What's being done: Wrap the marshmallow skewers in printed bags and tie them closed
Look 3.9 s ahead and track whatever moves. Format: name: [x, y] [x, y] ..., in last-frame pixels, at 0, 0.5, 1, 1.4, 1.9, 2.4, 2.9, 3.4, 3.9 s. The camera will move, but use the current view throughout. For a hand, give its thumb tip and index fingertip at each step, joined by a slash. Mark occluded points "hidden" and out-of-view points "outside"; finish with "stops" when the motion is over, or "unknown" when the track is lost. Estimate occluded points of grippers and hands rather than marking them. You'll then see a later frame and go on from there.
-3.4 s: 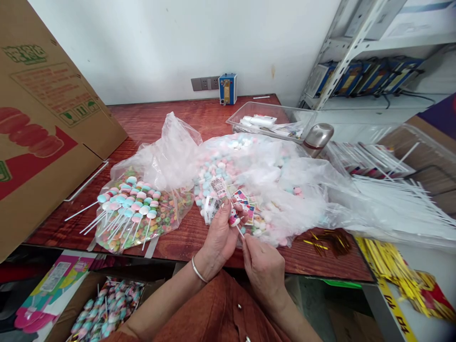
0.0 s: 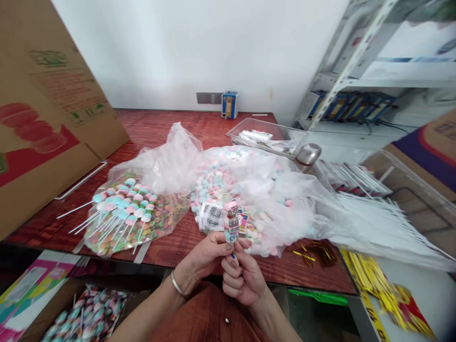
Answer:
pastel marshmallow skewer: [233, 231] [242, 230] [233, 228] [236, 225] [260, 230] [261, 229] [259, 224] [256, 221] [254, 218]
printed clear candy bag: [233, 223] [240, 225] [233, 225] [237, 222] [263, 231] [265, 228] [263, 222] [259, 218] [257, 215]
gold twist tie: hidden hidden hidden hidden [291, 244] [250, 233] [246, 231] [249, 233] [246, 227]
left hand: [236, 246]/[239, 248] [251, 251]/[253, 251] [241, 241]/[237, 235] [244, 240]/[241, 235] [244, 231]/[248, 239] [243, 235]/[250, 229] [245, 231]/[248, 230] [252, 232]/[252, 232] [245, 228]/[251, 229]
right hand: [235, 241]/[235, 263] [253, 251]/[244, 254] [314, 257]/[311, 253] [304, 241]/[302, 240] [292, 257]/[286, 258] [251, 234]/[247, 243] [251, 235]/[247, 240] [255, 233]/[249, 238] [251, 231]/[246, 234]

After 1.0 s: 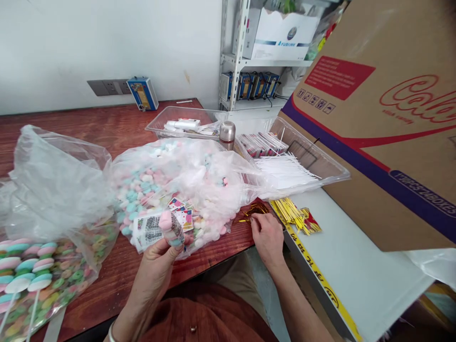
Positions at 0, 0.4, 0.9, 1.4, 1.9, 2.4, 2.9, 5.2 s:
pastel marshmallow skewer: [172, 234] [174, 229] [202, 221] [201, 220] [199, 215] [196, 214] [192, 212] hidden
printed clear candy bag: [171, 230] [173, 226] [206, 219] [204, 217] [202, 211] [198, 209] [194, 207] hidden
gold twist tie: hidden hidden [228, 221] [191, 229] [189, 229] [192, 229] [187, 225] hidden
left hand: [182, 243]/[180, 237] [184, 240]/[184, 236] [187, 230]/[193, 235] [186, 234]/[192, 224] [187, 229]/[191, 227] [193, 227]/[195, 226] [186, 226]/[193, 224] [136, 302]/[145, 292]
right hand: [254, 219]/[252, 216] [246, 209]/[244, 209] [230, 232]/[227, 235] [188, 231]/[192, 241] [193, 231]/[192, 236] [197, 227]/[195, 233] [191, 227]/[189, 231] [187, 220]/[190, 208]

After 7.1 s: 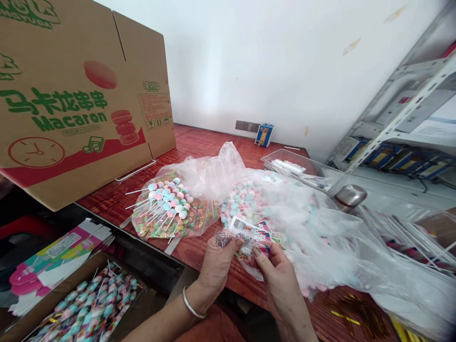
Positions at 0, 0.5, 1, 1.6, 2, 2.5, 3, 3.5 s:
second printed clear candy bag: [240, 243] [238, 240] [239, 237] [235, 241] [235, 240] [235, 240] [234, 239] [231, 232]
left hand: [242, 236]/[239, 234] [231, 227]/[232, 232] [232, 228]/[234, 231] [237, 229]/[234, 235] [235, 231]/[236, 231] [237, 231]/[237, 234] [236, 232]/[239, 236] [234, 226]/[237, 230]
right hand: [256, 247]/[256, 242] [257, 246]/[256, 255] [253, 253]/[260, 243] [244, 253]/[244, 252] [246, 253]/[241, 252] [250, 253]/[243, 247] [247, 249]/[244, 244] [244, 246]/[238, 240]

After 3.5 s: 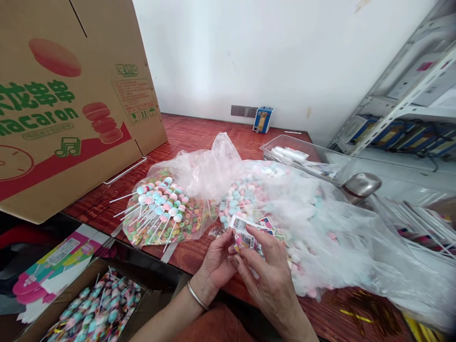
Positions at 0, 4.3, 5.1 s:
second printed clear candy bag: [229, 238] [237, 219] [242, 221]
left hand: [233, 230]/[237, 234] [245, 214]/[245, 212] [246, 213]/[256, 219]

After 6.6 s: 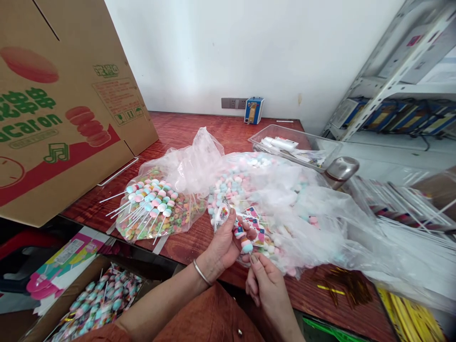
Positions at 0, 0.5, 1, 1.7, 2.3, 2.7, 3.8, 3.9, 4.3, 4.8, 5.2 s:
second printed clear candy bag: [230, 220] [228, 213] [233, 217] [236, 219] [234, 219] [236, 216] [238, 215] [241, 214] [236, 220] [241, 224] [245, 223]
left hand: [233, 208]/[240, 220] [232, 202]/[236, 212] [242, 210]/[245, 213] [248, 213]/[251, 223] [237, 205]/[243, 215] [246, 212]/[246, 214] [245, 208]/[248, 216] [249, 213]/[253, 221] [241, 203]/[241, 207] [250, 208]/[247, 210] [255, 215]/[253, 216]
right hand: [251, 254]/[244, 264] [253, 257]/[247, 268] [255, 262]/[253, 269] [252, 259]/[248, 271] [253, 259]/[246, 272] [259, 255]/[250, 265] [257, 254]/[252, 265] [254, 249]/[250, 252] [253, 256]/[250, 250] [251, 252]/[248, 261] [253, 248]/[245, 248]

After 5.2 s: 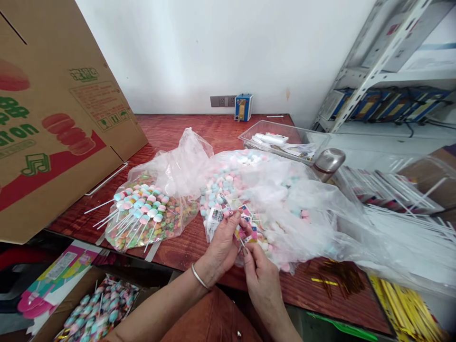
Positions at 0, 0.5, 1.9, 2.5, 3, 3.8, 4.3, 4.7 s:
second printed clear candy bag: [234, 223] [243, 212] [241, 216] [245, 220] [242, 221] [284, 243] [279, 235] [271, 223]
second pastel marshmallow skewer: [239, 233] [245, 220] [244, 224] [246, 227] [244, 227] [279, 243] [274, 236] [268, 227]
second gold twist tie: hidden hidden hidden hidden hidden [267, 248] [259, 241] [259, 237]
left hand: [244, 214]/[243, 215] [249, 225]/[253, 231] [248, 236]/[250, 239] [256, 242]/[253, 240] [254, 243]/[248, 237] [259, 242]/[263, 249] [253, 241]/[262, 239] [264, 239]/[258, 245]
right hand: [245, 247]/[238, 248] [251, 249]/[250, 242] [250, 238]/[243, 241] [284, 273]/[276, 278] [310, 262]/[311, 268] [272, 254]/[266, 262] [263, 244]/[259, 253] [264, 243]/[266, 240]

